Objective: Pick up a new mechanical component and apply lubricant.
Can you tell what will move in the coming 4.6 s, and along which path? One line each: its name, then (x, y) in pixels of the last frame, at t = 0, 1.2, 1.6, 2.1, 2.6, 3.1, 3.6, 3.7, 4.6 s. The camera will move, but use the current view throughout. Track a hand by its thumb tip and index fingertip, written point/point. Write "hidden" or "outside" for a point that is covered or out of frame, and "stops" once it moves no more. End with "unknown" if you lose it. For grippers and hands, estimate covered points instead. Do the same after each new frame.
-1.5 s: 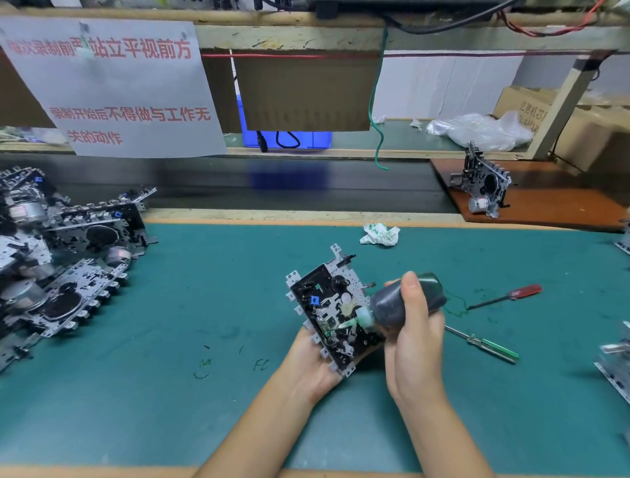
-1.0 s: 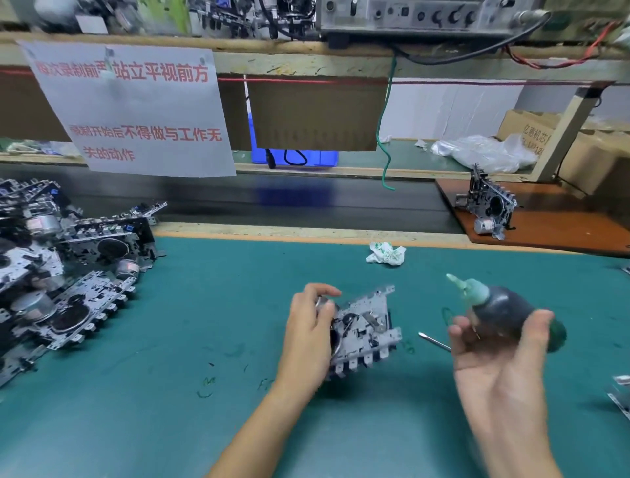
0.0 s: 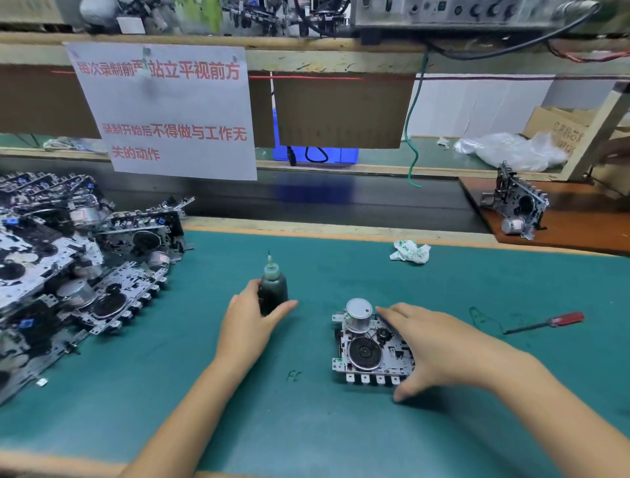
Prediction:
cassette deck mechanism with motor: (374, 347) (378, 338) (380, 337) (380, 339) (382, 339) (385, 340) (388, 332) (389, 332) (431, 363)
green-handled screwdriver: hidden hidden (454, 370) (449, 367) (466, 381) (491, 388) (495, 374) (491, 365) (525, 356)
left hand: (294, 299)/(269, 287) (339, 291)/(403, 318) (351, 294)/(405, 321) (352, 293)/(406, 322) (354, 293)/(407, 322) (357, 293)/(408, 324) (348, 284)/(408, 321) (344, 283)/(408, 319) (438, 423)/(374, 396)
right hand: (386, 398)/(371, 302) (428, 328)/(437, 338) (406, 343)/(431, 374) (407, 340)/(435, 386) (408, 343)/(442, 390) (406, 341)/(459, 386) (454, 305)/(451, 350) (464, 305)/(457, 330) (452, 399)/(489, 399)

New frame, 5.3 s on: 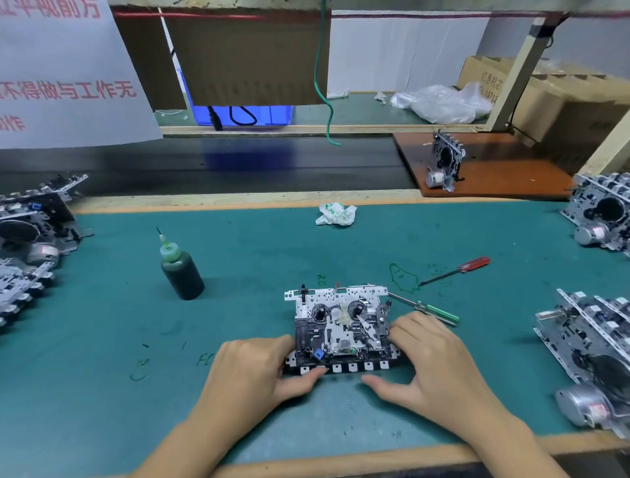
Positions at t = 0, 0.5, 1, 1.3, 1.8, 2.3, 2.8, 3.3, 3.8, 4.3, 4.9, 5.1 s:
cassette deck mechanism with motor: (341, 329) (339, 330) (337, 330) (338, 332) (339, 333) (340, 336) (337, 330) (334, 322) (327, 324) (333, 321) stops
left hand: (320, 368)/(273, 374) (322, 376)/(275, 375) (334, 372)/(279, 378) (338, 401)/(276, 380) (328, 379)/(274, 379) (334, 380)/(271, 382) (325, 371)/(274, 376) (324, 361)/(277, 376) (291, 290)/(253, 325) (323, 297)/(340, 288) stops
right hand: (360, 368)/(396, 355) (362, 365)/(395, 357) (355, 371)/(395, 360) (356, 367)/(396, 356) (364, 364)/(398, 356) (365, 368)/(399, 359) (371, 355)/(373, 321) (363, 359)/(378, 317) (340, 326)/(357, 294) (332, 331)/(340, 299) (340, 334)/(353, 290) (359, 338)/(369, 327)

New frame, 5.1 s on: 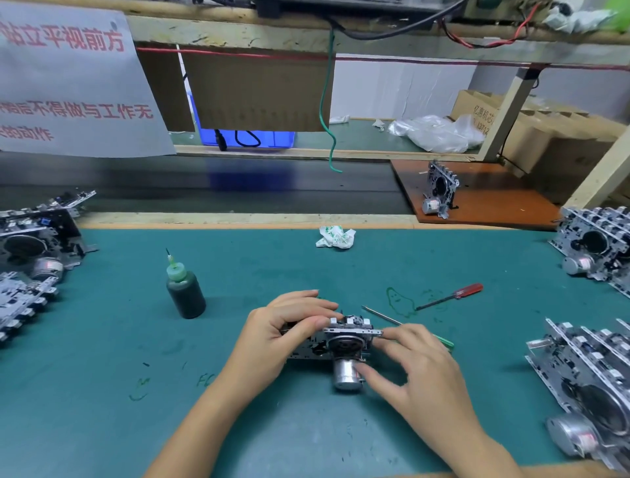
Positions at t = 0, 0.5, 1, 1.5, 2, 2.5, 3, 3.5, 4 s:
cassette deck mechanism with motor: (335, 345) (334, 344) (335, 344) (335, 343) (334, 344) (328, 345) (373, 325) (605, 252) outside
left hand: (324, 319)/(342, 315) (325, 318)/(343, 316) (325, 321)/(343, 319) (326, 318)/(343, 318) (325, 318)/(342, 319) (323, 320)/(324, 317) (365, 305)/(355, 302) (622, 207)/(611, 196) outside
right hand: (358, 362)/(367, 351) (338, 349)/(339, 315) (340, 352)/(346, 315) (356, 355)/(363, 339) (365, 319)/(365, 317) (337, 327)/(365, 315) (376, 312)/(409, 319) (620, 231)/outside outside

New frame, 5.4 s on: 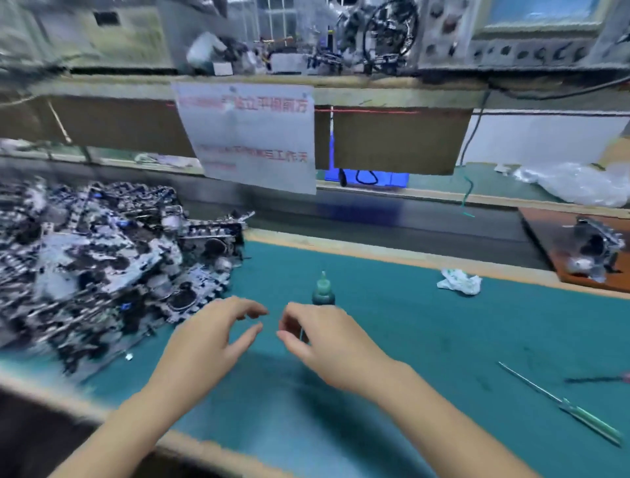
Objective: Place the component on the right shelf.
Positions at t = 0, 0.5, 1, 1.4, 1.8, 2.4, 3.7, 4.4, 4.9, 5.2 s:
cassette deck mechanism with motor: (89, 258) (109, 249) (113, 246) (137, 220) (345, 258) (492, 349) (515, 404) (507, 398) stops
left hand: (262, 333)/(271, 319) (141, 284)/(72, 231) (131, 291)/(85, 230) (148, 267)/(102, 191) (346, 319)/(316, 231) (467, 392)/(451, 308) (475, 467)/(483, 342) (472, 457)/(472, 333) (470, 455)/(468, 331) (466, 435)/(472, 331)
right hand: (276, 328)/(279, 329) (174, 262)/(170, 233) (179, 257)/(165, 241) (200, 227)/(185, 205) (388, 277)/(376, 255) (508, 370)/(506, 353) (523, 368)/(518, 391) stops

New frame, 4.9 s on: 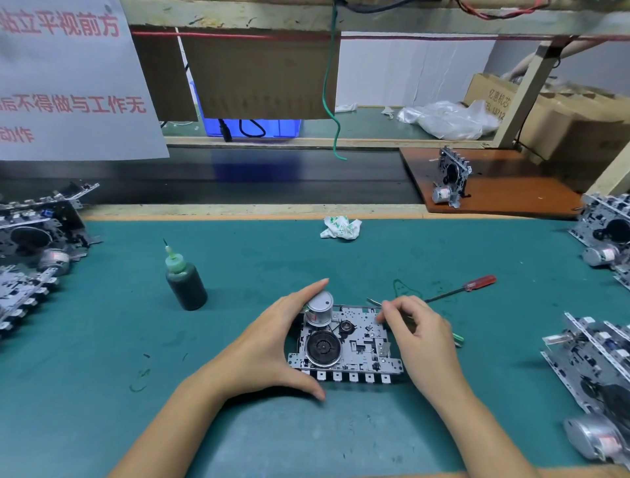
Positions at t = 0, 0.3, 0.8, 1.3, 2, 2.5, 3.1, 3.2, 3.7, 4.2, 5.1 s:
cassette deck mechanism with motor: (345, 342) (345, 342) (345, 342) (336, 334) (310, 303) (315, 308) (316, 309) (317, 308) (321, 310) (320, 310) (311, 301)
green-handled screwdriver: (454, 337) (454, 337) (454, 337) (430, 327) (399, 313) (400, 340) (396, 348) (396, 349) (414, 352) (413, 356) (393, 323)
left hand: (335, 401)/(330, 280) (332, 382)/(333, 278) (327, 401)/(327, 281) (334, 381)/(305, 259) (285, 253)/(341, 276) (285, 260)/(343, 293) (291, 261)/(346, 290) (292, 262)/(346, 289) (296, 266)/(343, 288) (293, 264)/(345, 289) (287, 262)/(335, 276)
right hand: (383, 303)/(380, 327) (382, 304)/(380, 326) (352, 324)/(358, 286) (345, 379)/(337, 302) (372, 307)/(385, 300) (340, 305)/(358, 339) (343, 309)/(360, 345) (343, 309)/(362, 346) (343, 307)/(385, 341) (342, 306)/(383, 344) (346, 250)/(340, 251)

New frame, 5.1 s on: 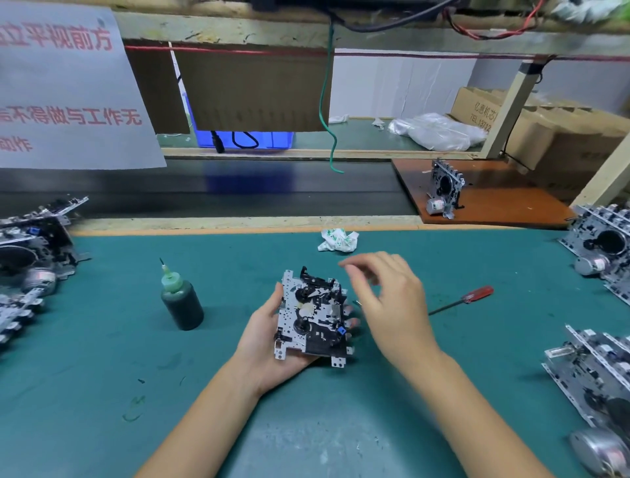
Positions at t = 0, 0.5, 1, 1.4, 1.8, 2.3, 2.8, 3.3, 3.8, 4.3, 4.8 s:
cassette deck mechanism with motor: (313, 318) (313, 319) (313, 319) (311, 320) (311, 320) (312, 320) (312, 319) (316, 327) (333, 357) (335, 356) (343, 374)
dark lubricant bottle with green nozzle: (181, 303) (178, 293) (380, 257) (408, 275) (401, 276) (400, 276) (406, 269) (388, 278) (384, 299) (399, 274) (404, 280)
green-handled screwdriver: (410, 348) (403, 335) stops
right hand: (349, 266)/(342, 267) (178, 315)/(199, 284) (380, 238)/(375, 241) (407, 250)/(406, 272) (398, 253)/(399, 272) (396, 254)/(397, 273) (402, 252)/(397, 258) (373, 282)/(385, 259) (411, 323)/(400, 281) (385, 275)/(395, 254) (400, 389)/(383, 351)

